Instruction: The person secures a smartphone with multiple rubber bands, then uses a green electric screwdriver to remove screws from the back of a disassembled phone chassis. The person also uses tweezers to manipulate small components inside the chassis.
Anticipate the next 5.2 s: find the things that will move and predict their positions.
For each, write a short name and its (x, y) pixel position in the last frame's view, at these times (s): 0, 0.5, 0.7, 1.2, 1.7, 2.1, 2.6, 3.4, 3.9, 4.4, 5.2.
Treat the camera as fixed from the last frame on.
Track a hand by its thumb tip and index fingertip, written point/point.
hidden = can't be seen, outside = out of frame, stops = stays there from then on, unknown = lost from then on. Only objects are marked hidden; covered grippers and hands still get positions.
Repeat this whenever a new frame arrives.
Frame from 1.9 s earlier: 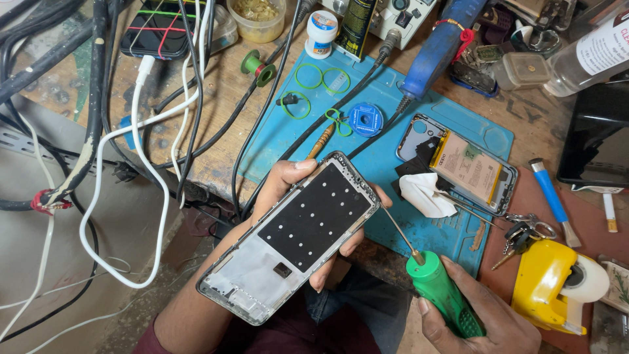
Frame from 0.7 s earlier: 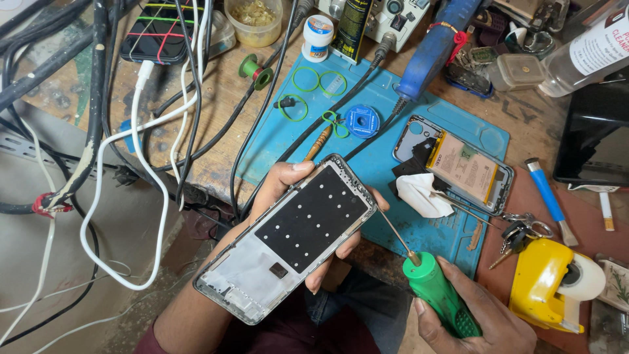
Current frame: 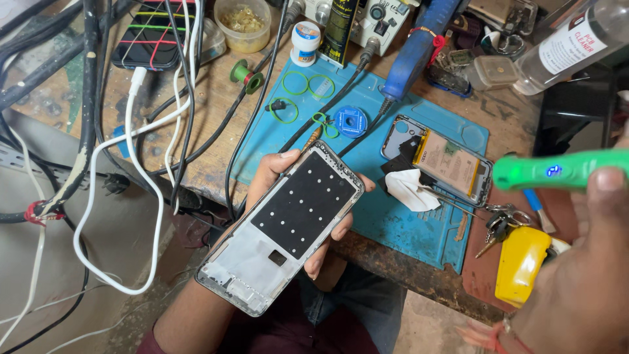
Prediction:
phone chassis with black dotted pad: (281, 229) (284, 229) (284, 229) (317, 260) (332, 282) (329, 283) (296, 267) (287, 230) (278, 201) (347, 282) (285, 290)
green electric screwdriver: (555, 171) (523, 92) (496, 108) (499, 118) stops
long metal tweezers: (456, 203) (456, 203) (456, 203) (456, 203) (456, 203) (454, 207) (479, 219) (568, 329) outside outside (474, 251)
left hand: (293, 148)/(372, 189) (301, 149)/(378, 191) (300, 148)/(377, 190) (291, 184)/(366, 170) (298, 207)/(365, 205) (299, 204)/(366, 202) (257, 191)/(327, 180) (236, 161)/(297, 144) (221, 148)/(282, 126) (300, 209)/(366, 200) (217, 218)/(285, 200)
right hand: (595, 201)/(608, 174) (520, 117)/(530, 74) (499, 131)/(497, 92) (463, 220)/(468, 203) (464, 220)/(473, 206) (464, 224)/(472, 212) (502, 252)/(512, 232) (499, 272)/(523, 268) (523, 350)/(546, 346) (500, 344)/(521, 340) (440, 254)/(464, 247)

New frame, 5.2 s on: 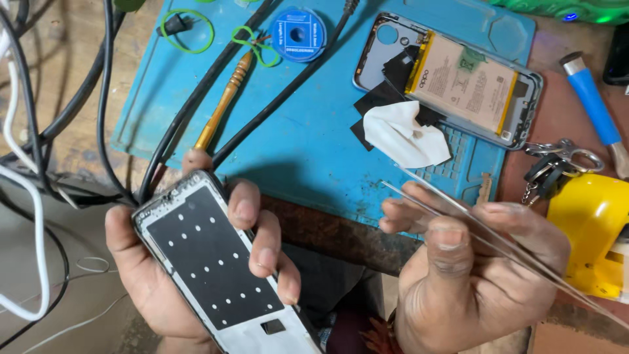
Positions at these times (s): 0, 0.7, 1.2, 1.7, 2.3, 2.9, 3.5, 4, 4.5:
phone chassis with black dotted pad: (228, 290) (309, 296) (316, 298) (319, 275) (311, 243) (307, 255) (304, 244) (290, 278) (266, 204)
long metal tweezers: (511, 251) (471, 260) (434, 258) (456, 227) (453, 211) (443, 205) (447, 186) (443, 178) (432, 156)
left hand: (117, 203)/(209, 166) (220, 196)/(343, 174) (238, 202)/(346, 182) (247, 175)/(358, 150) (252, 126)/(368, 133) (245, 126)/(352, 129) (301, 110)/(359, 92) (332, 165)/(327, 84) (354, 154)/(354, 20)
right hand: (451, 225)/(491, 210) (395, 225)/(441, 203) (374, 238)/(400, 210) (384, 188)/(430, 169) (393, 165)/(446, 168) (376, 175)/(424, 170) (369, 155)/(413, 147) (373, 125)/(417, 118) (364, 122)/(396, 105)

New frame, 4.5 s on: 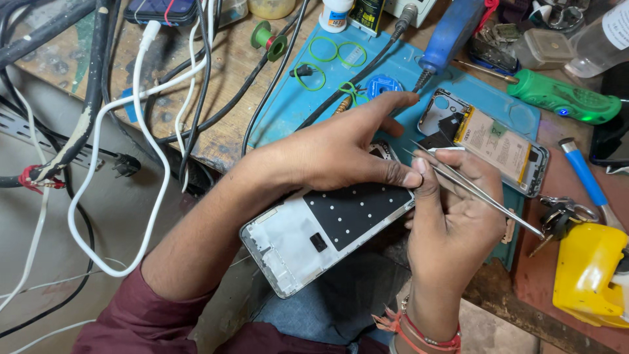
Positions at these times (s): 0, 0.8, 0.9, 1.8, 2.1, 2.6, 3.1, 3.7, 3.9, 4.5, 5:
phone chassis with black dotted pad: (329, 218) (343, 220) (343, 221) (350, 168) (336, 174) (335, 174) (334, 173) (332, 167) (332, 166) (343, 158) (363, 147)
long metal tweezers: (477, 192) (510, 259) (505, 246) (512, 234) (517, 233) (511, 195) (505, 195) (505, 201) (503, 193) (513, 215) (516, 218)
left hand: (417, 184)/(416, 95) (366, 256)/(383, 207) (362, 263)/(383, 208) (334, 157)/(320, 93) (245, 168)/(306, 106) (244, 167)/(312, 100) (246, 170)/(312, 106) (255, 152)/(318, 107) (258, 151)/(315, 100) (261, 96)/(344, 83) (306, 43)/(380, 84)
right hand: (424, 162)/(449, 154) (443, 217)/(475, 216) (438, 209)/(473, 204) (440, 210)/(474, 208) (452, 217)/(468, 206) (438, 212)/(459, 197) (435, 213)/(454, 197) (435, 211)/(455, 200) (434, 203)/(454, 192) (436, 222)/(454, 211) (436, 220)/(459, 213)

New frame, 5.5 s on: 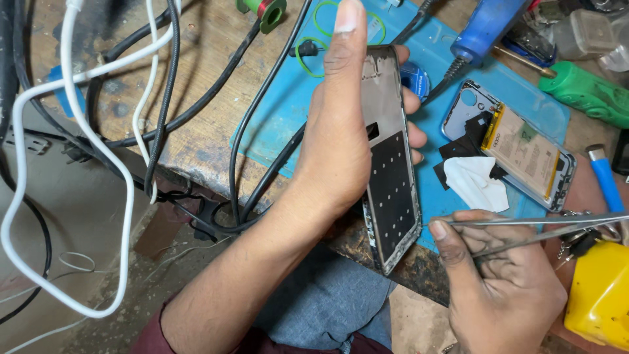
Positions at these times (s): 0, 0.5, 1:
phone chassis with black dotted pad: (388, 159) (397, 175) (396, 175)
long metal tweezers: (541, 228) (532, 216) (533, 231)
left hand: (343, 2)/(414, 66) (393, 12)/(431, 95) (396, 16)/(430, 98)
right hand: (445, 234)/(467, 218) (432, 219)/(459, 206) (432, 225)/(457, 213)

